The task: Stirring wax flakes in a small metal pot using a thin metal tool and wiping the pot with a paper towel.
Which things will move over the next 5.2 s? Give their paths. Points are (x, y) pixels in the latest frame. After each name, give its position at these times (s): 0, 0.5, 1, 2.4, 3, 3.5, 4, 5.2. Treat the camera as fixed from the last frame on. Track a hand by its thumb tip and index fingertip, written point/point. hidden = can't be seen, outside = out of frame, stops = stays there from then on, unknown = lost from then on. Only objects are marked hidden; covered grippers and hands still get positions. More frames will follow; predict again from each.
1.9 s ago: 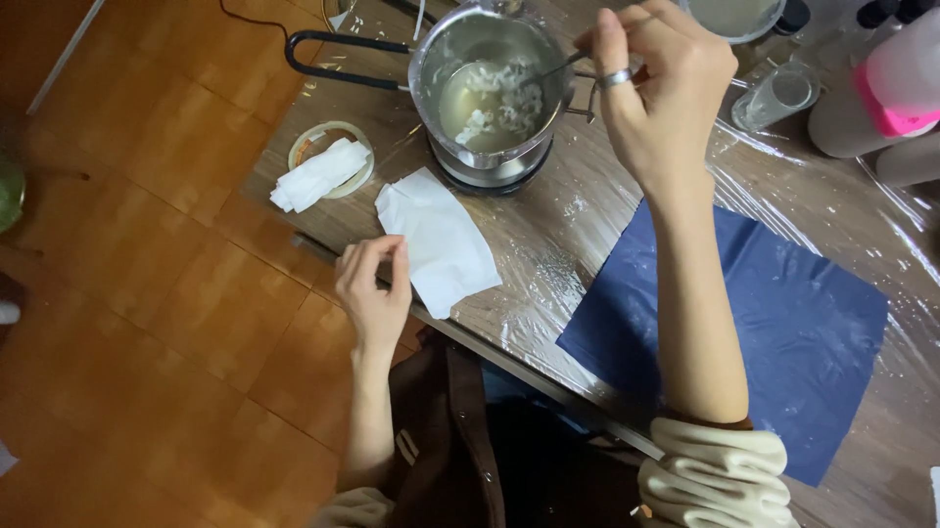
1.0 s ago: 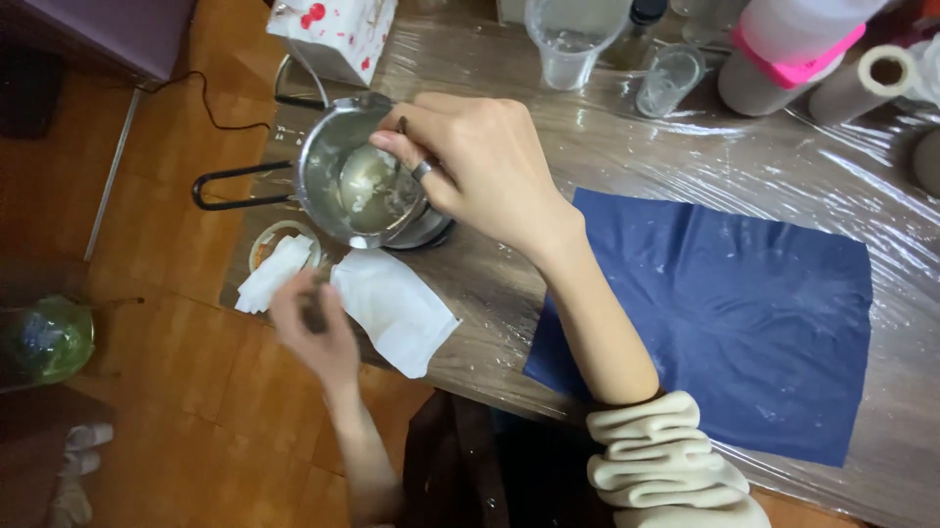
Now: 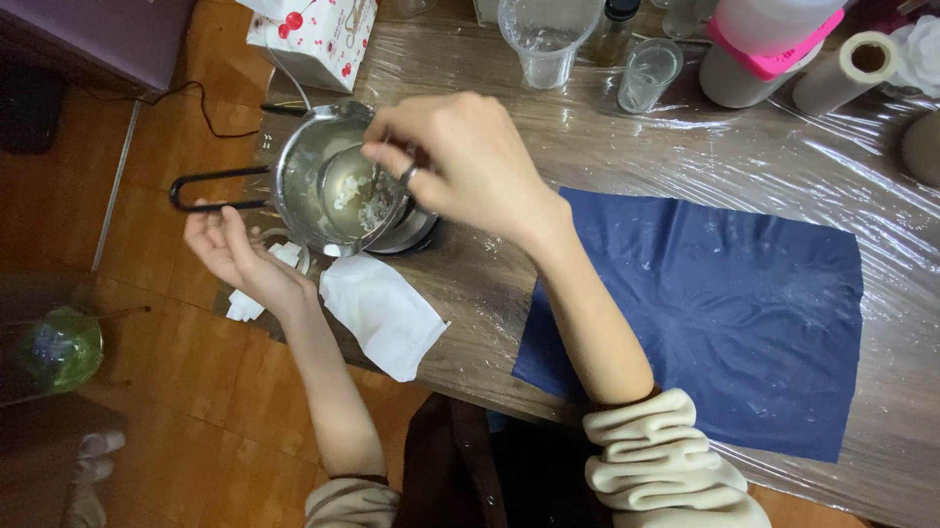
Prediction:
thin metal stirring tool: (374, 176) (379, 151) (380, 151) (363, 151) stops
white paper towel sheet: (383, 314) (383, 314) (383, 314) (467, 266) (414, 224) (430, 195) (431, 165) (434, 170)
left hand: (228, 210)/(208, 203) (224, 200)/(232, 196) (234, 196)/(246, 204) (290, 223)/(251, 176) (295, 231)/(262, 185) (294, 229)/(261, 190) (294, 234)/(260, 191) (292, 227)/(268, 185)
right hand: (371, 146)/(381, 152) (385, 112)/(389, 128) (376, 106)/(393, 125) (500, 234)/(488, 248) (415, 232)/(421, 185) (416, 195)/(425, 173) (395, 148)/(392, 125) (408, 181)/(406, 181)

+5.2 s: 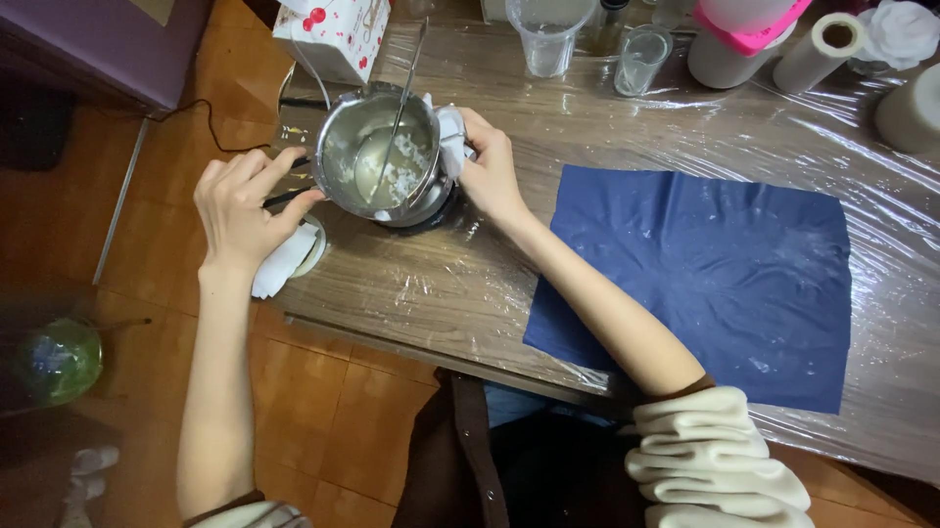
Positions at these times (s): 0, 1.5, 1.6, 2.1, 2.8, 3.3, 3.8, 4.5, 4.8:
white paper towel sheet: (452, 141) (429, 204) (425, 208) (416, 291) (475, 258) (467, 177) (438, 175) (419, 207) (411, 214)
left hand: (323, 190)/(302, 152) (324, 194)/(298, 163) (324, 194)/(298, 163) (324, 190)/(297, 160) (328, 193)/(296, 168) (328, 197)/(295, 172) (332, 196)/(294, 175) stops
right hand: (431, 145)/(429, 146) (432, 194)/(430, 182) (428, 198)/(426, 187) (421, 276)/(399, 257) (501, 234)/(467, 209) (487, 173)/(486, 144) (443, 165)/(431, 143) (424, 203)/(433, 184) (419, 210)/(425, 200)

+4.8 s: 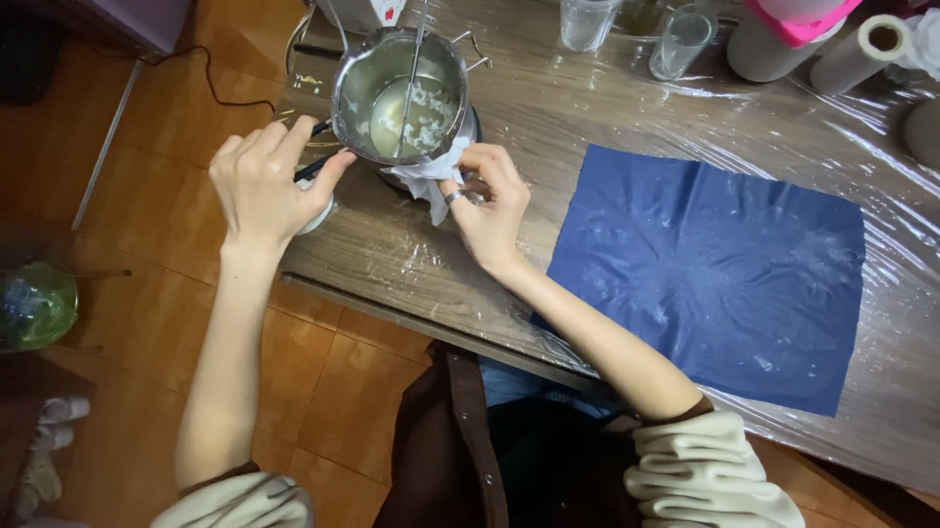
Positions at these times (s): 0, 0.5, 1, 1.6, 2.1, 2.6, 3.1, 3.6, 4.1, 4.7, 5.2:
small steel pot with black handle: (401, 97) (398, 98) (400, 113) (397, 113) (395, 116) (400, 109) (401, 108) (405, 99) stops
thin metal stirring tool: (413, 73) (413, 73) (413, 73) (413, 73) (413, 73) (413, 73) (413, 73) (413, 73) (413, 73) (413, 73) (353, 45)
white paper towel sheet: (435, 176) (456, 168) (477, 132) (477, 111) (429, 52) (447, 63) (490, 120) (570, 190) (517, 236) (460, 243) (460, 243)
left hand: (351, 154)/(312, 128) (348, 153)/(309, 125) (336, 143)/(313, 105) (323, 78)/(340, 50) (335, 74)/(346, 38) (341, 70)/(356, 31) (337, 61)/(354, 35) (333, 73)/(341, 39) (206, 142)/(235, 166) (120, 160)/(143, 167) (42, 44)/(64, 45)
right hand: (443, 173)/(452, 162) (461, 150)/(470, 133) (463, 111)/(455, 94) (480, 105)/(448, 74) (444, 62)/(407, 41) (441, 62)/(403, 38) (490, 90)/(468, 87) (564, 185)/(540, 177) (490, 237)/(473, 229) (503, 50)/(521, 79) (440, 13)/(431, 15)

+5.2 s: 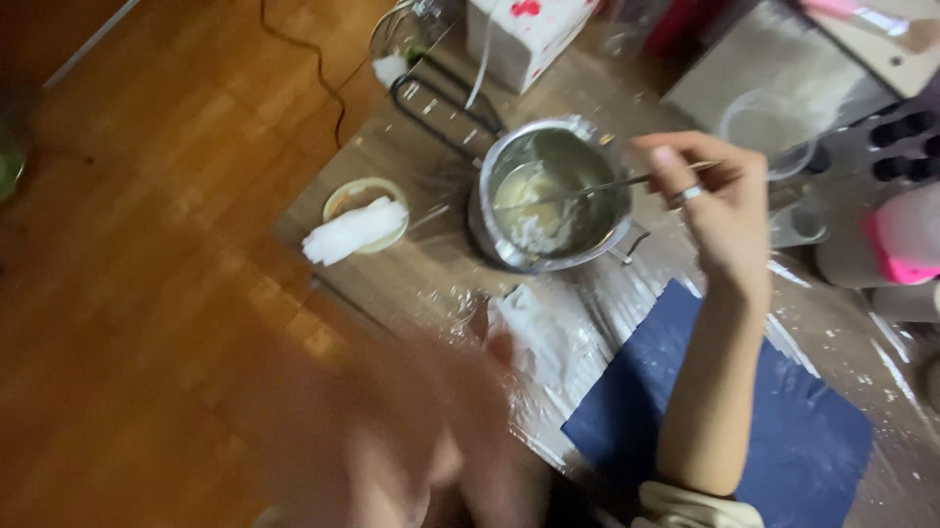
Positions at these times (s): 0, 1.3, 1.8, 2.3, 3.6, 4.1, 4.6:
thin metal stirring tool: (602, 188) (619, 180) (629, 172) (630, 186) (584, 226) (620, 185) (614, 175)
left hand: (358, 129)/(374, 132) (577, 132)/(574, 155) (564, 113)/(609, 108) (568, 117)/(605, 110) (478, 124)/(493, 90) (454, 123)/(476, 118) (500, 91)/(512, 73)
right hand: (650, 153)/(636, 146) (629, 144)/(624, 165) (641, 136)/(621, 155) (639, 147)/(633, 173) (586, 184)/(575, 208) (630, 150)/(611, 167) (633, 140)/(615, 156)

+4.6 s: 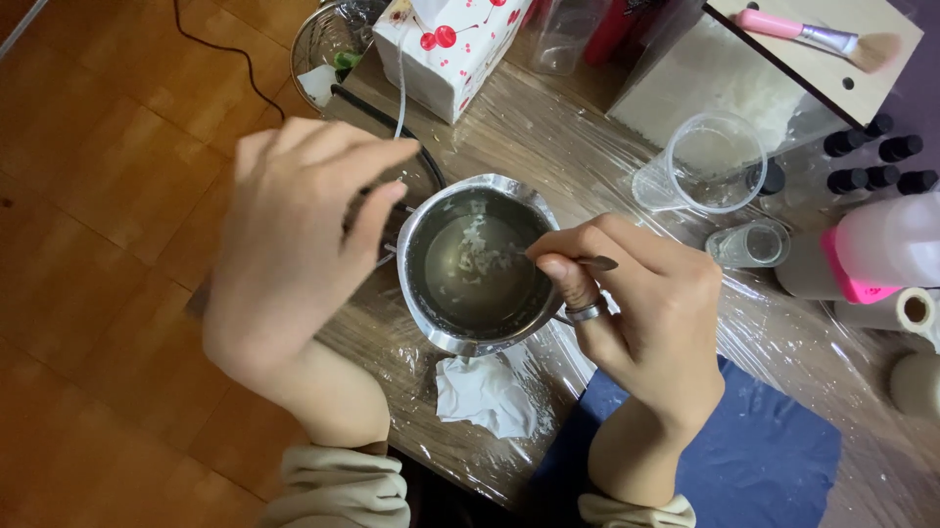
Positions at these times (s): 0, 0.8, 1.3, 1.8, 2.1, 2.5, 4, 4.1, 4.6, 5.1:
thin metal stirring tool: (546, 258) (553, 253) (548, 245) (548, 243) (544, 235) (522, 232) (534, 236) (521, 238) (530, 236) (533, 238)
left hand: (400, 178)/(415, 147) (383, 202)/(422, 199) (380, 201)/(427, 199) (410, 213)/(431, 196) (403, 209)/(438, 206) (403, 217)/(427, 194) (415, 216)/(447, 197) stops
right hand: (552, 254)/(538, 259) (566, 263)/(541, 256) (550, 257)/(530, 247) (563, 250)/(537, 241) (555, 239)/(532, 240) (532, 234)/(513, 238) (537, 234)/(521, 241) (528, 232)/(513, 245) (535, 238)/(515, 240) (540, 243)/(518, 239)

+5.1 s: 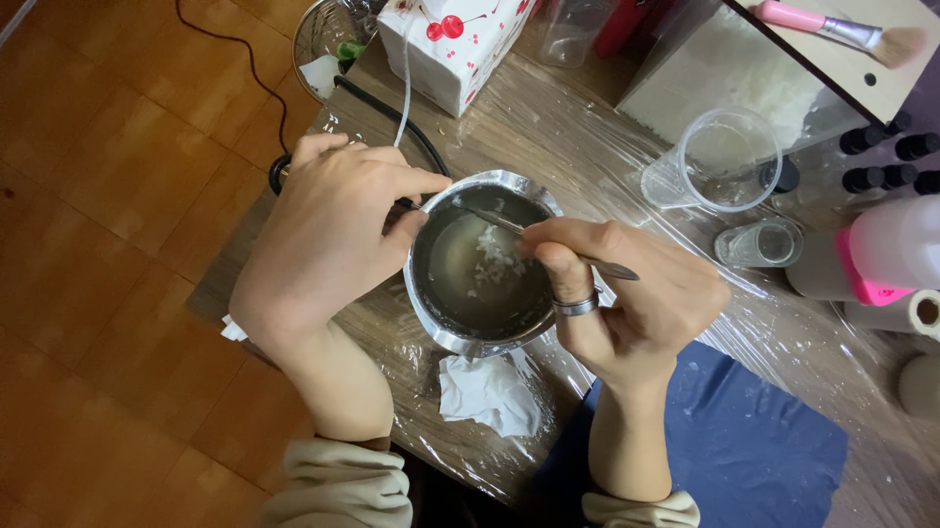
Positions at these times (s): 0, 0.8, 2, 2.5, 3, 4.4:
thin metal stirring tool: (545, 241) (531, 238) (528, 237) (562, 236) (570, 237) (560, 244)
right hand: (554, 247)/(528, 241) (540, 238)/(518, 241) (542, 233)/(520, 237) (581, 235)/(547, 230) (588, 232)/(556, 230) (576, 254)/(543, 243)

